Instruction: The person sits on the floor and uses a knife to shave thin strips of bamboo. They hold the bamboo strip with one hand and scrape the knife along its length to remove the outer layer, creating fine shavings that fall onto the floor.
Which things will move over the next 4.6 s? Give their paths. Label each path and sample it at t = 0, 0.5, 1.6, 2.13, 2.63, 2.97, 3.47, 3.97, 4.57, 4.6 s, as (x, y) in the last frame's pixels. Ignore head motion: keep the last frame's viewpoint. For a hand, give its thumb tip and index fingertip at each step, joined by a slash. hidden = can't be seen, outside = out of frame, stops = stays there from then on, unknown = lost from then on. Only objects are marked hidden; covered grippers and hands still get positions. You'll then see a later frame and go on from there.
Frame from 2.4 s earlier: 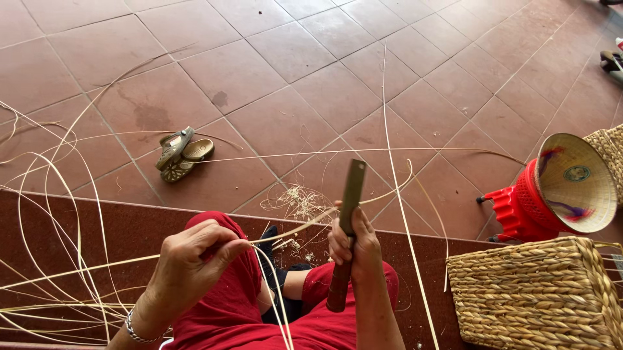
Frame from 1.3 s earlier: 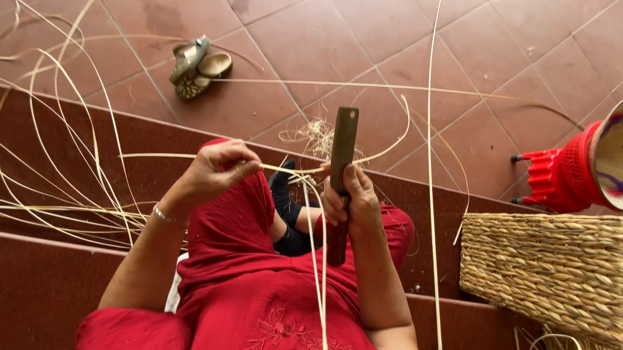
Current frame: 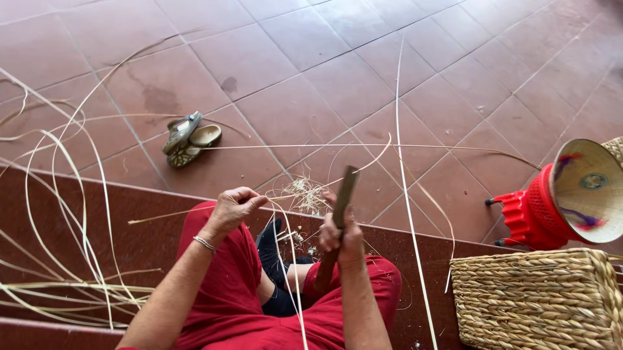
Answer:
knife with wooden handle: (336, 228) (313, 235) (331, 225) (296, 219) (288, 249) (283, 258) (233, 279) (282, 249) (395, 250) (405, 250)
pale bamboo strip: (282, 197) (300, 216) (292, 217) (291, 198) (291, 201) (302, 196) (287, 156) (239, 137) (312, 154) (313, 158)
left hand: (264, 200)/(263, 202) (299, 215)/(287, 216) (282, 204)/(273, 205) (271, 204)/(269, 201) (276, 209)/(270, 183) (290, 205)/(286, 204) (284, 157)/(281, 160) (255, 121)/(258, 126) (211, 185)/(211, 187) (208, 188)/(208, 190)
right hand: (349, 207)/(326, 198) (318, 214)/(304, 219) (338, 208)/(321, 204) (298, 204)/(284, 199) (276, 217)/(264, 219) (268, 226)/(256, 225) (221, 269)/(210, 269) (270, 245)/(261, 236) (408, 235)/(399, 226) (421, 238)/(413, 228)

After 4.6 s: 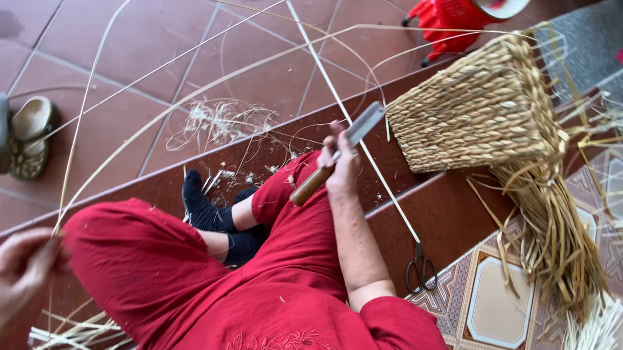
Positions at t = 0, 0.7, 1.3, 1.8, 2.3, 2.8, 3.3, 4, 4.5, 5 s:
knife with wooden handle: (337, 155) (438, 100) (347, 150) (398, 126) (454, 135) (422, 140) (302, 195) (223, 240) (228, 244) (229, 237)
pale bamboo strip: (175, 107) (287, 125) (300, 162) (273, 171) (205, 92) (56, 154) (161, 108) (224, 133) (228, 140) (234, 134)
thin tan bamboo sliver: (93, 73) (81, 145) stops
left hand: (59, 236)/(64, 235) (65, 285)/(51, 273) (290, 177)/(287, 160) (212, 209)/(213, 199) (94, 206)/(95, 203) (42, 222)/(52, 217) (141, 218)/(143, 214) (180, 240)/(190, 237) (177, 253)/(189, 249) (187, 253)/(201, 249)
right hand: (346, 134)/(334, 126) (433, 79)/(429, 81) (328, 149)/(326, 146) (385, 120)/(383, 122) (444, 121)/(443, 122) (417, 130)/(419, 128) (290, 178)/(292, 178) (203, 229)/(188, 215) (210, 234)/(195, 222) (214, 229)/(205, 216)

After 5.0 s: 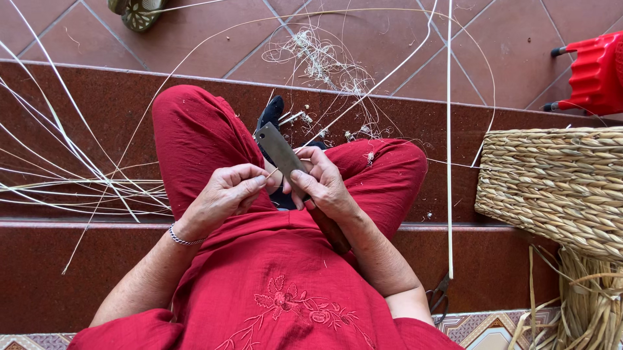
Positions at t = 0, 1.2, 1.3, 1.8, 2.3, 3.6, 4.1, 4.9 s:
knife with wooden handle: (303, 188) (335, 174) (333, 175) (320, 183) (323, 186) (310, 182) (325, 171) (390, 166)
pale bamboo strip: (365, 96) (357, 114) (354, 113) (325, 132) (314, 140) (252, 121) (276, 130) (293, 129)
left hand: (262, 180)/(272, 183) (238, 188)/(243, 179) (252, 184)/(259, 176) (283, 173)/(282, 170) (259, 183)/(257, 180) (206, 120)/(231, 117) (182, 134)/(208, 132) (158, 146)/(194, 152)
right hand: (296, 173)/(292, 157) (333, 156)/(328, 129) (331, 158)/(325, 130) (315, 166)/(308, 142) (320, 165)/(304, 145) (312, 161)/(300, 131) (327, 151)/(320, 120) (400, 146)/(400, 131)

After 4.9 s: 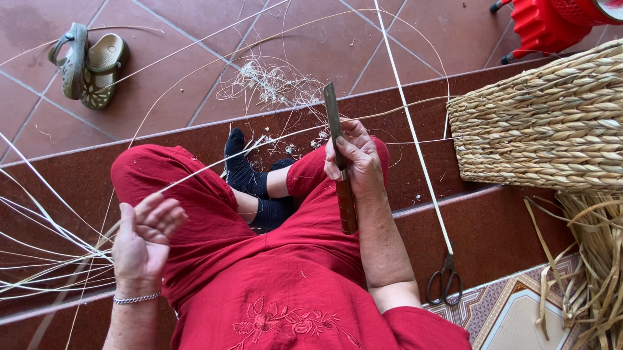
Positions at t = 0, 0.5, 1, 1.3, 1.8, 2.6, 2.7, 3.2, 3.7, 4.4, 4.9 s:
knife with wooden handle: (340, 158) (327, 174) (304, 183) (317, 173) (345, 162) (406, 148) (417, 147) (319, 191) (310, 180) (289, 214) (314, 186)
pale bamboo strip: (238, 154) (270, 160) (290, 161) (287, 162) (276, 150) (252, 147) (237, 136) (249, 143) (268, 173) (277, 174) (269, 185)
left hand: (127, 206)/(162, 201) (262, 175)/(256, 156) (270, 177)/(272, 170) (259, 187)/(261, 180) (205, 183)/(203, 177) (123, 192)/(119, 187) (111, 190)/(109, 185) (210, 177)/(211, 169) (238, 198)/(248, 195) (251, 203)/(254, 191) (243, 211)/(245, 200)
right hand: (343, 137)/(338, 124) (326, 154)/(321, 138) (299, 166)/(296, 152) (315, 154)/(313, 143) (347, 140)/(346, 128) (415, 125)/(418, 114) (430, 123)/(433, 113) (315, 171)/(305, 144) (306, 162)/(299, 144) (277, 197)/(269, 184) (307, 167)/(299, 154)

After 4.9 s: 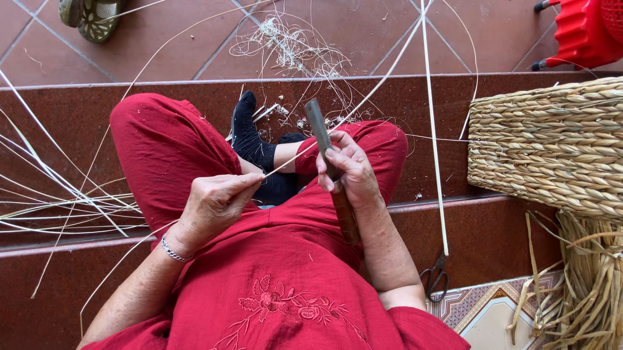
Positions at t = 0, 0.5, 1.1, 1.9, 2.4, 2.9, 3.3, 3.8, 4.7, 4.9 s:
knife with wooden handle: (333, 172) (313, 186) (362, 155) (343, 156) (302, 193) (313, 174) (344, 154) (319, 170) (331, 198) (344, 187)
pale bamboo strip: (287, 163) (279, 171) (272, 171) (265, 176) (271, 177) (267, 181) (257, 180) (258, 159) outside (105, 242)
left hand: (257, 187)/(261, 176) (260, 188)/(264, 177) (242, 193)/(248, 182) (241, 196)/(249, 194) (257, 192)/(262, 181) (243, 204)/(251, 194) (228, 205)/(237, 195) (225, 209)/(228, 196) outside outside
right hand: (330, 151)/(323, 136) (306, 167)/(299, 158) (361, 131)/(356, 119) (340, 135)/(331, 114) (293, 174)/(286, 165) (309, 154)/(304, 144) (342, 128)/(335, 117) (317, 144)/(308, 124) (332, 171)/(314, 148) (351, 162)/(335, 140)

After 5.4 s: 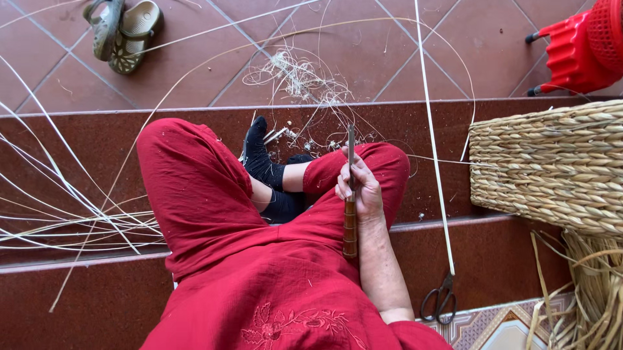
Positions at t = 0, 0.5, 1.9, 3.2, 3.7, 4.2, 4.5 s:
knife with wooden handle: (350, 191) (327, 195) (310, 177) (301, 188) (317, 171) (317, 167) (325, 163)
long pale bamboo strip: hidden (276, 145) (270, 173) (272, 175) stops
left hand: (194, 64)/(201, 62) (266, 156)/(264, 152) (239, 205)/(240, 191) (252, 196)/(254, 188) (246, 203)/(249, 194) (241, 211)/(243, 201) (242, 209)/(245, 193)
right hand: (356, 164)/(345, 147) (323, 172)/(310, 155) (304, 157)/(301, 144) (294, 167)/(290, 157) (312, 151)/(311, 142) (316, 144)/(314, 139) (322, 142)/(319, 136)

